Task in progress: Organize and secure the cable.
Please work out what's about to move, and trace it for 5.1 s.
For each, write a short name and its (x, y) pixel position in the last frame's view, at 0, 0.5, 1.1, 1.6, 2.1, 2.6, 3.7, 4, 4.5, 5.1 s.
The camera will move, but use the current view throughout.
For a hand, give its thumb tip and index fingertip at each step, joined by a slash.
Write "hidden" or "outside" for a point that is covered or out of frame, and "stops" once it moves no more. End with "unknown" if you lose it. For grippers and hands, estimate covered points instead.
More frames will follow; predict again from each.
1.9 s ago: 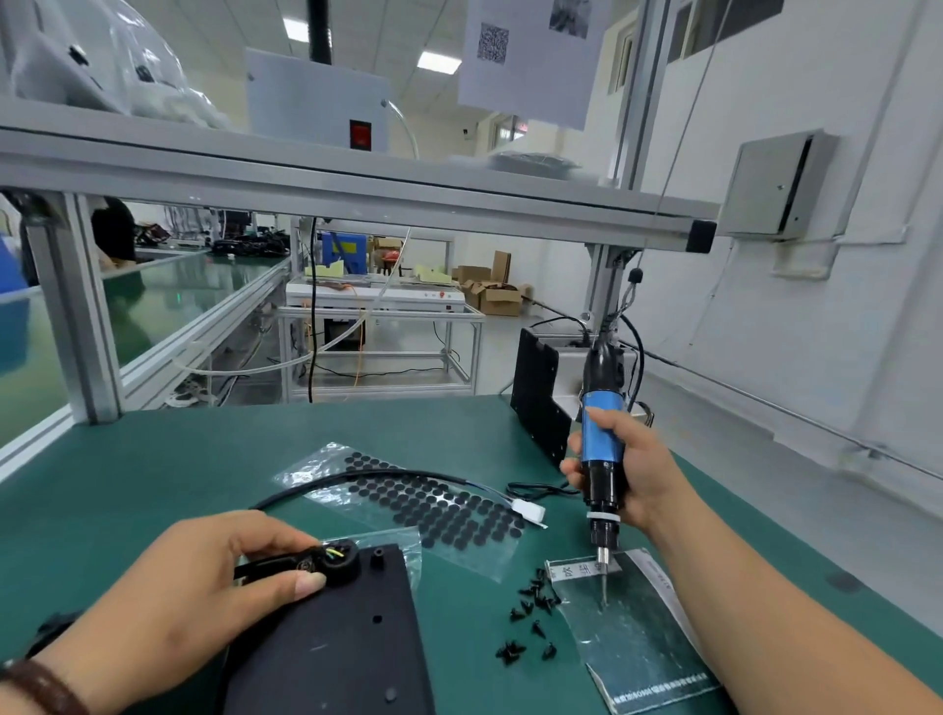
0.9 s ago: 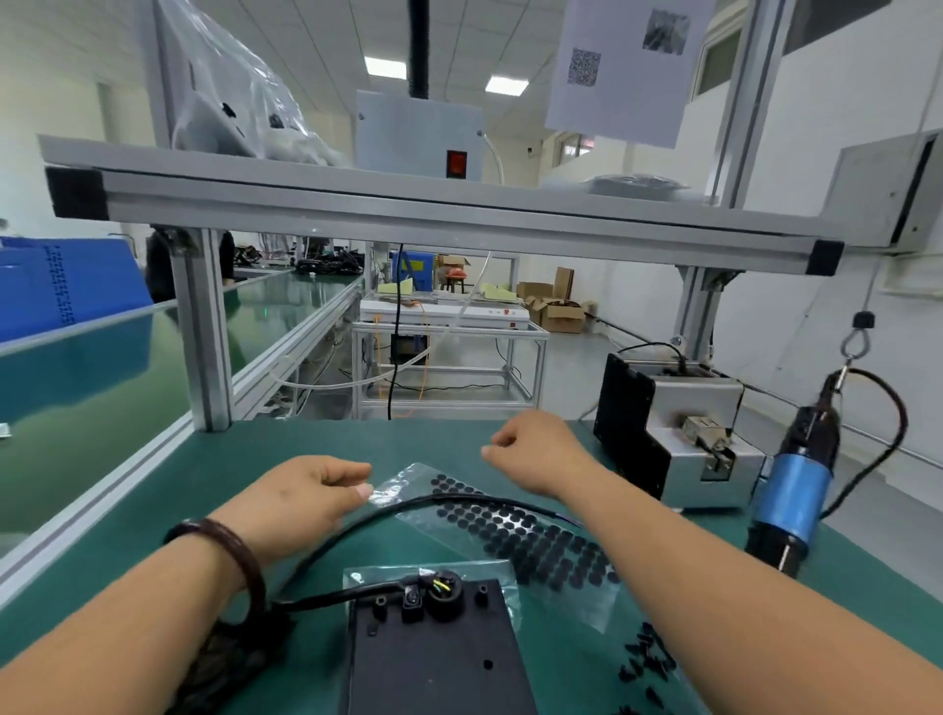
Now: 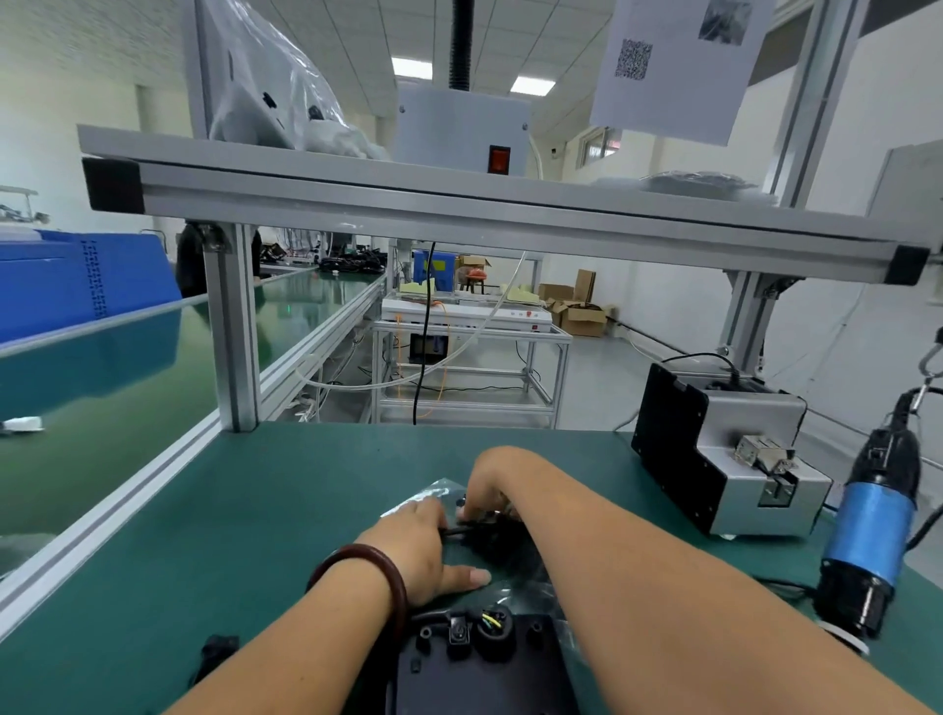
clear sheet of black dot stickers: (494, 543) (504, 525) (493, 461) (505, 453) (479, 430) (481, 423) (447, 444) (437, 471) (449, 486) (449, 486)
small black dot sticker: hidden hidden (441, 433) (454, 441) (455, 438) (465, 441) (506, 424) (498, 427) (483, 432) (463, 438)
left hand: (488, 572)/(445, 517) (423, 448)/(378, 397) (430, 418)/(433, 401) (445, 445)/(440, 426) (449, 448)/(450, 411) (458, 445)/(445, 416) (368, 440)/(391, 416) (360, 457)/(401, 420) (448, 458)/(451, 411) (428, 467)/(445, 422)
right hand: (459, 515)/(482, 514) (453, 463)/(452, 472) (454, 431)/(444, 440) (452, 444)/(452, 463) (464, 443)/(452, 447) (470, 440)/(464, 462) (515, 426)/(498, 441) (507, 428)/(494, 448) (480, 437)/(469, 456) (468, 438)/(461, 449)

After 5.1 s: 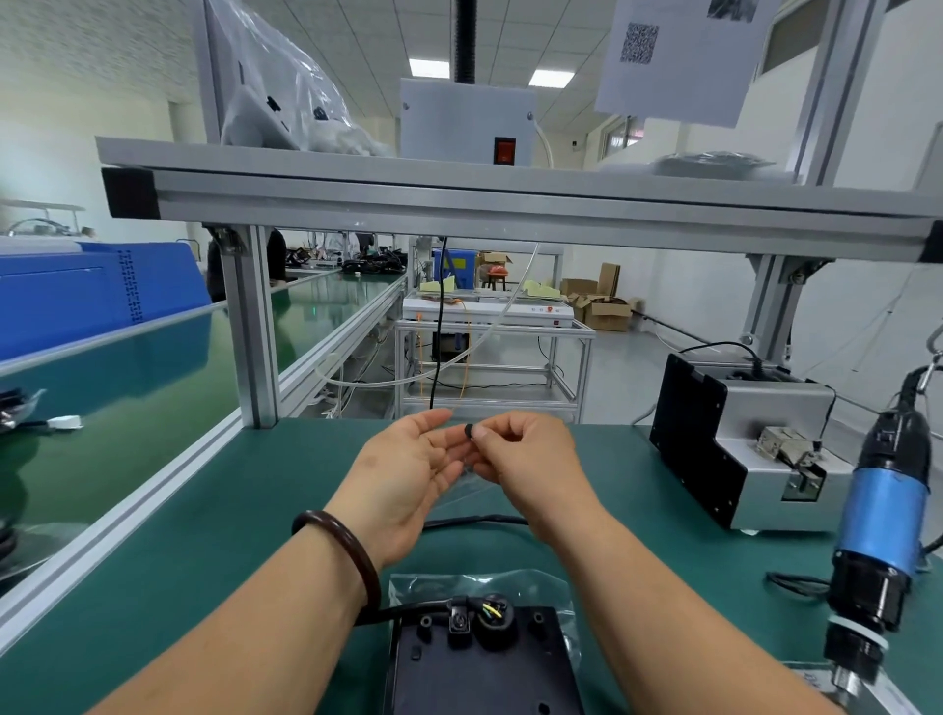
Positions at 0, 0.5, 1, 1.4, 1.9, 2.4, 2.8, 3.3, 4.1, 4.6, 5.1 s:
black cable with white connector: (439, 523) (439, 523) (439, 523) (439, 523) (439, 523) (439, 523) (439, 523) (439, 523) (421, 527) (453, 633) outside
small black dot sticker: (469, 431) (469, 433) (474, 422) (549, 631) (549, 708) (549, 707) hidden hidden hidden hidden hidden
left hand: (434, 459)/(451, 415) (433, 462)/(454, 417) (413, 479)/(443, 412) (446, 617)/(488, 573) (496, 701)/(511, 668) (493, 704)/(498, 670) outside (496, 700)/(507, 709) outside (342, 325)/(389, 297) outside/(635, 622)
right hand: (475, 431)/(467, 441) (474, 430)/(471, 444) (476, 420)/(484, 428) (551, 658)/(575, 681) (545, 693)/outside (547, 700)/outside (546, 690)/outside (550, 639)/(557, 695) (591, 535)/(614, 559) unknown

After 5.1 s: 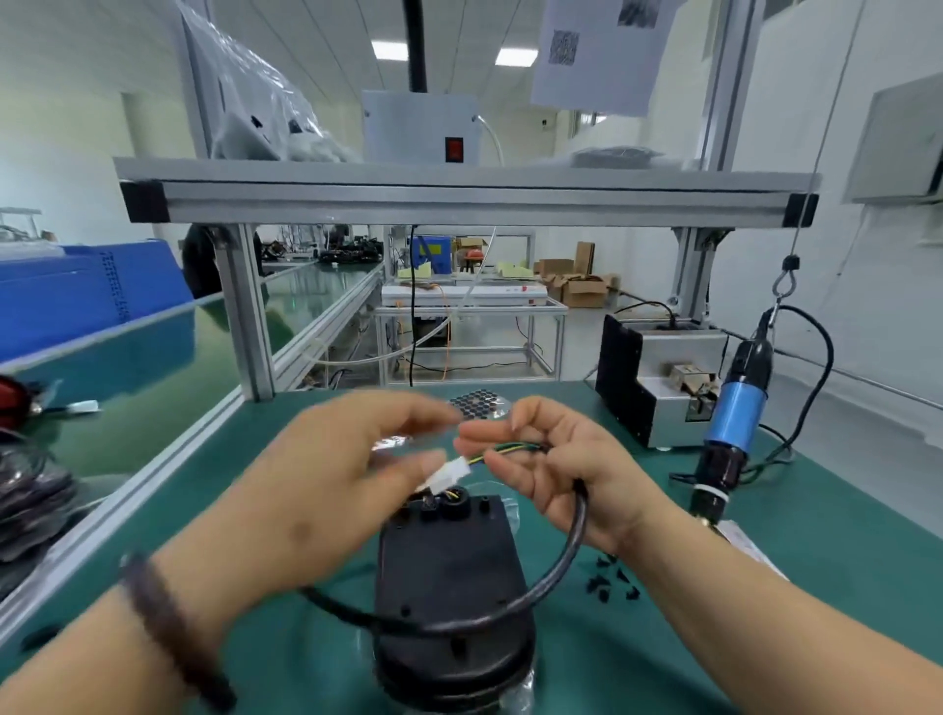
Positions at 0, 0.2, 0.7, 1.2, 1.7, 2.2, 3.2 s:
black oval plastic housing: (452, 597) (452, 597) (452, 597) (438, 586) (253, 470) (112, 376) (60, 422)
black cable with white connector: (471, 624) (458, 645) (449, 596) (455, 640) (317, 506) (197, 416) (25, 425)
left hand: (480, 487)/(506, 436) (479, 446)/(493, 385) (368, 467)/(388, 457) (388, 572)/(348, 494) (253, 480)/(181, 417) (124, 390)/(22, 381) (147, 430)/(86, 420)
right hand: (531, 487)/(508, 428) (523, 493)/(509, 436) (498, 495)/(505, 509) (504, 545)/(500, 511) (356, 431)/(346, 418) (200, 370)/(189, 361) (122, 413)/(119, 416)

